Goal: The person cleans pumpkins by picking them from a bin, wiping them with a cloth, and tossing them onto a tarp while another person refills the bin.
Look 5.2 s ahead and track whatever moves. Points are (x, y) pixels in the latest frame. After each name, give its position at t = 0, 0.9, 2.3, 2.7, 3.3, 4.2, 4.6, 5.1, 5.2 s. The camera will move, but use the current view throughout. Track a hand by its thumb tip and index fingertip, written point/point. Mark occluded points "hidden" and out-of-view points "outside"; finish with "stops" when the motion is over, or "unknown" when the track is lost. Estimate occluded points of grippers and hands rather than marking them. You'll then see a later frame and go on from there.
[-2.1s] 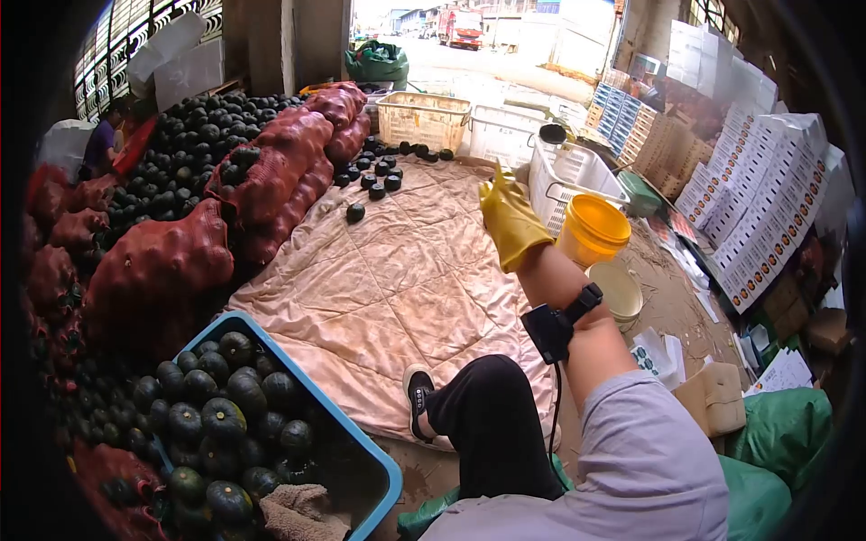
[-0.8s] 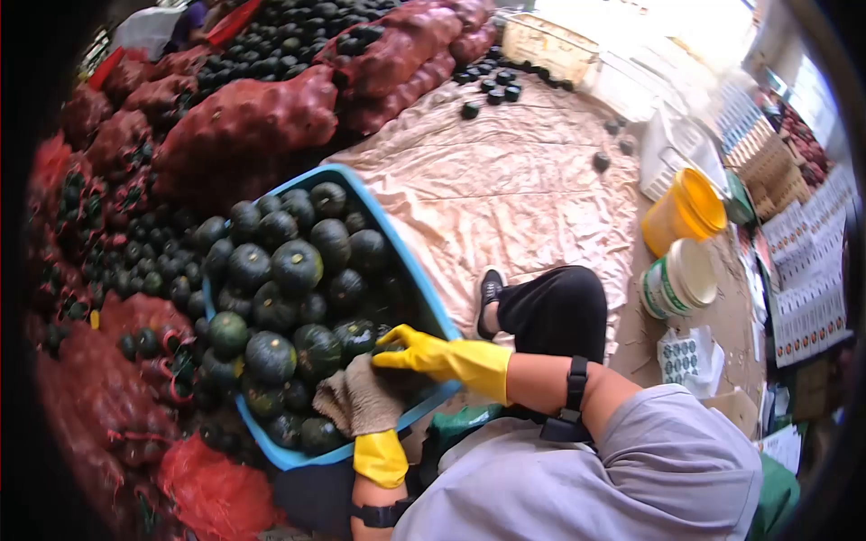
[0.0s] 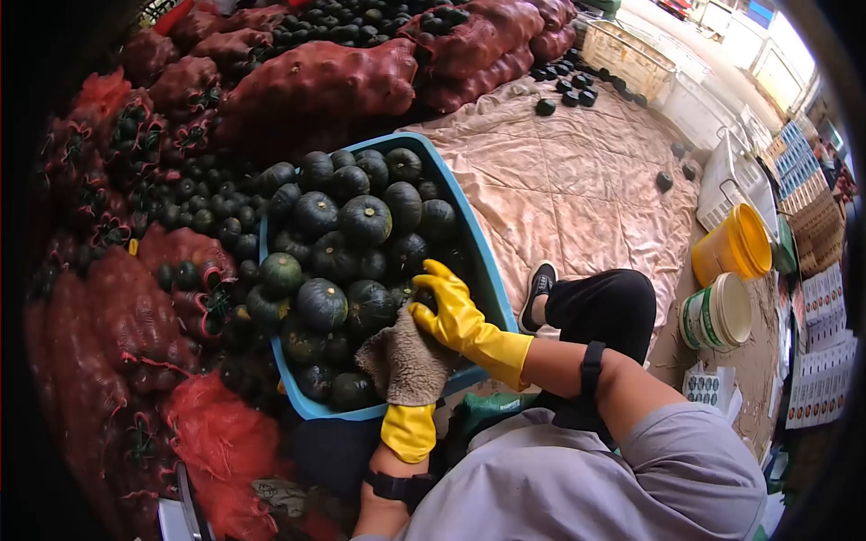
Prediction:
brown fuzzy wiping cloth: (407, 360) (395, 370) (408, 354) (397, 363) (400, 352) (389, 354) (388, 354) (412, 357) (414, 355)
dark green pumpkin: (424, 300) (406, 332) (755, 149) hidden hidden hidden hidden hidden hidden
dark green pumpkin: hidden hidden (413, 300) (413, 300) (437, 343) (426, 343) (429, 344) (438, 307) (441, 309)
left hand: (446, 323)/(432, 304) (420, 332)/(403, 316) (399, 313)/(423, 323) (430, 337)/(417, 332) (440, 323)/(428, 311) (430, 329)/(416, 323) (429, 337)/(412, 313) (418, 330)/(409, 307) (415, 329)/(411, 303)
right hand: (407, 328)/(404, 299) (401, 332)/(400, 308) (725, 155)/(716, 150) (453, 330)/(447, 311) (423, 350)/(424, 309) (417, 330)/(412, 311) (422, 349)/(415, 315) (439, 295)/(436, 281) (432, 305)/(440, 280)

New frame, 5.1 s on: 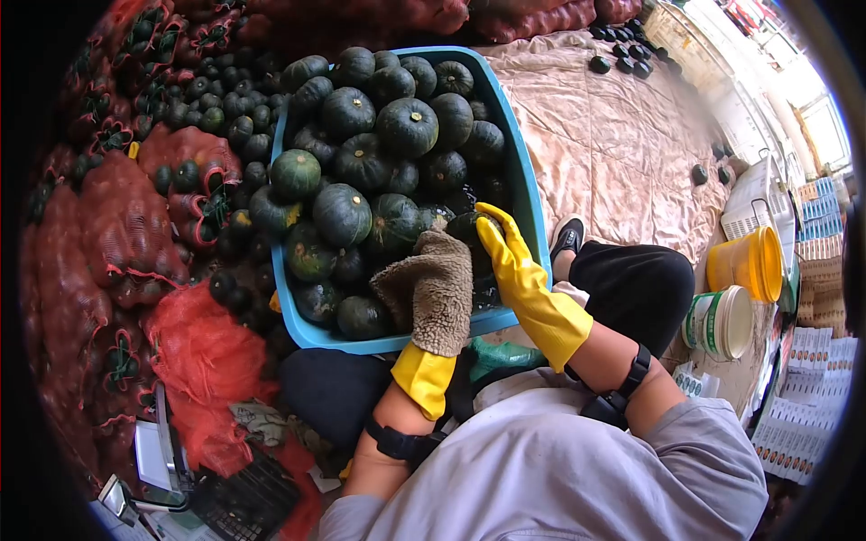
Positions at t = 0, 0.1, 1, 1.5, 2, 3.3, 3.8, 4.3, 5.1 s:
brown fuzzy wiping cloth: (433, 289) (435, 288) (426, 293) (424, 293) (400, 290) (428, 273) (415, 286) (405, 282) (421, 285)
dark green pumpkin: (472, 238) (475, 242) (455, 249) (462, 251) (658, 77) hidden hidden hidden hidden
dark green pumpkin: hidden hidden hidden hidden hidden (456, 278) (453, 279) (452, 270) (653, 67)
left hand: (444, 261)/(439, 232) (441, 258)/(442, 229) (465, 265)/(451, 241) (465, 270)/(452, 225) (426, 258)/(431, 263) (486, 260)/(485, 231) (456, 267)/(455, 245) (437, 249)/(426, 233) (458, 259)/(440, 262)
right hand: (480, 226)/(476, 209) (470, 235)/(481, 209) (450, 270)/(466, 216) (451, 266)/(472, 228) (574, 158)/(554, 136) (436, 295)/(445, 245) (439, 283)/(445, 236) (458, 275)/(451, 236) (477, 297)/(479, 271)

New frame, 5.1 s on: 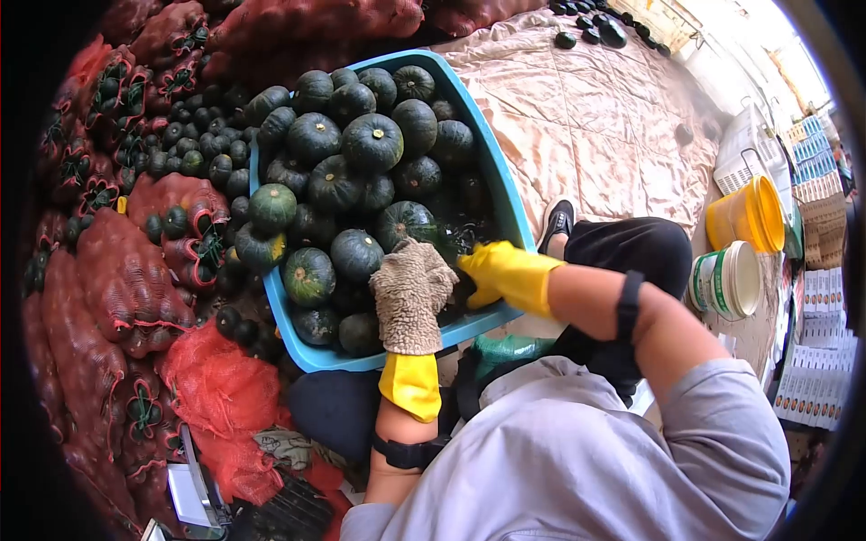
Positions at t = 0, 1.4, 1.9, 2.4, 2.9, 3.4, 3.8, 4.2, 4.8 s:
brown fuzzy wiping cloth: (411, 295) (412, 303) (414, 304) (432, 295) (413, 297) (405, 293) (419, 302) (412, 299) (392, 301)
dark green pumpkin: hidden (434, 268) (438, 269) (561, 213) hidden hidden hidden hidden hidden
dark green pumpkin: hidden hidden hidden hidden hidden (461, 282) (443, 284) (445, 264) (435, 285)
left hand: (443, 263)/(427, 268) (450, 264)/(422, 242) (428, 269)/(418, 247) (408, 247)/(453, 252) (439, 265)/(442, 265) (431, 257)/(421, 252) (468, 270)/(448, 241) (466, 268)/(444, 243) (444, 273)/(419, 247)
right hand: (471, 297)/(469, 271) (434, 248)/(437, 216) (438, 286)/(436, 242) (580, 202)/(573, 184) (499, 251)/(490, 222) (447, 262)/(449, 230) (431, 289)/(431, 248) (434, 270)/(427, 235) (427, 287)/(414, 249)

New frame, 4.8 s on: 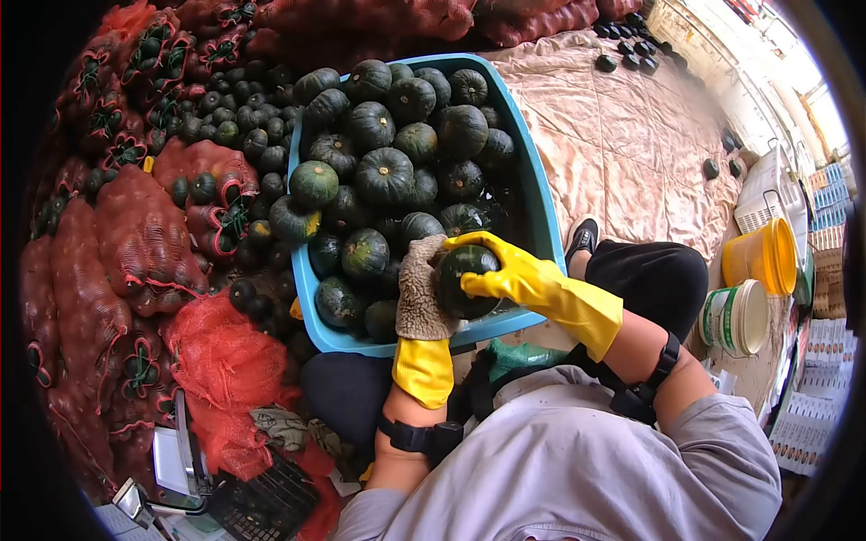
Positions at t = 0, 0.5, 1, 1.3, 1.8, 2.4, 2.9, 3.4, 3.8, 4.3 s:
brown fuzzy wiping cloth: (422, 291) (432, 295) (443, 293) (434, 293) (431, 289) (435, 298) (430, 291) (452, 293) (426, 287) (420, 289)
dark green pumpkin: (467, 280) (466, 265) (483, 258) (472, 267) (486, 279) (641, 78) hidden hidden hidden hidden
dark green pumpkin: (463, 220) (463, 220) (463, 220) (463, 220) (463, 220) (469, 222) (470, 275) (486, 221) (466, 277) (469, 273)
left hand: (476, 270)/(456, 241) (462, 253)/(449, 236) (464, 264)/(457, 239) (480, 260)/(456, 235) (461, 251)/(460, 249) (454, 263)/(455, 265) (488, 272)/(469, 248) (504, 265)/(486, 241) (475, 259)/(465, 239) (469, 268)/(454, 237)
right hand: (462, 280)/(452, 242) (462, 269)/(465, 234) (475, 285)/(475, 233) (468, 266)/(472, 227) (501, 236)/(467, 248) (458, 246)/(453, 202) (468, 282)/(469, 228) (467, 252)/(490, 200) (451, 281)/(456, 237) (474, 268)/(473, 229)

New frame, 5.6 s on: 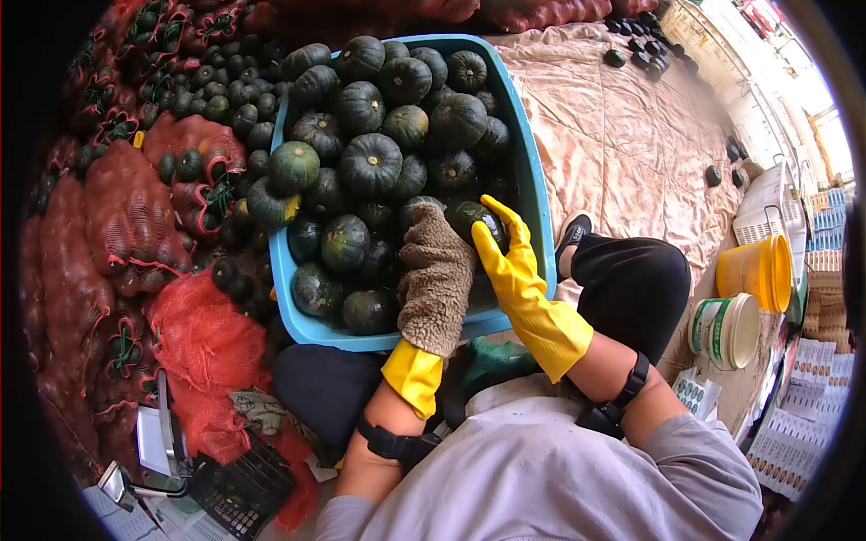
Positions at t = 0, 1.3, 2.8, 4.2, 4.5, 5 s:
brown fuzzy wiping cloth: (436, 280) (398, 291) (392, 278) (403, 293) (391, 271) (400, 284)
dark green pumpkin: (476, 227) (447, 271) hidden hidden hidden hidden
dark green pumpkin: (421, 211) (421, 211) (435, 216) (433, 253) (438, 273) (450, 262)
left hand: (452, 258)/(440, 214) (449, 267)/(438, 231) (415, 257)/(407, 231) (445, 255)/(422, 230) (432, 250)/(424, 239) (448, 266)/(429, 229)
right hand: (475, 229)/(485, 203) (443, 292)/(451, 222) (448, 258)/(460, 222) (449, 231)/(449, 203) (440, 290)/(437, 239) (455, 250)/(449, 215)

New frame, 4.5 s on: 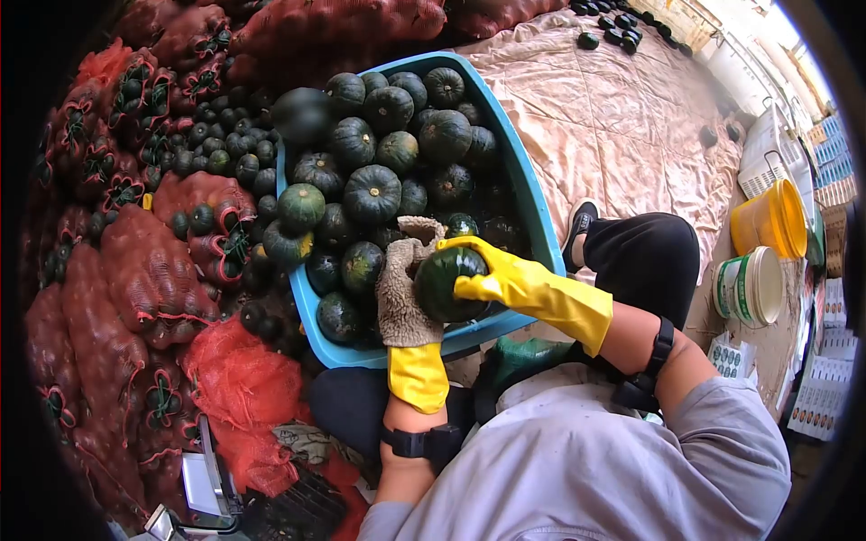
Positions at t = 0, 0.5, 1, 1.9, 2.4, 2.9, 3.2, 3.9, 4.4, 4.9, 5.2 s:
brown fuzzy wiping cloth: (406, 288) (416, 298) (435, 290) (412, 295) (417, 300) (426, 294) (418, 300) (418, 305) (428, 306) (386, 310) (371, 305)
dark green pumpkin: (451, 283) (459, 270) (467, 246) (457, 276) (451, 263) (453, 244) (449, 257) (444, 263) (449, 251) (471, 269) hidden
left hand: (441, 262)/(432, 253) (458, 274)/(434, 243) (464, 263)/(454, 225) (449, 257)/(443, 246) (467, 283)/(434, 239) (446, 278)/(420, 234) (454, 280)/(435, 242) (462, 280)/(418, 248) (465, 279)/(428, 239) (411, 268)/(396, 271) (399, 283)/(382, 278)
right hand: (453, 298)/(443, 251) (460, 258)/(450, 227) (466, 240)/(469, 210) (472, 252)/(459, 232) (455, 263)/(455, 220) (449, 267)/(463, 213) (448, 273)/(455, 220) (444, 269)/(451, 224) (445, 262)/(462, 219) (492, 224)/(445, 250) (465, 307)/(444, 255)

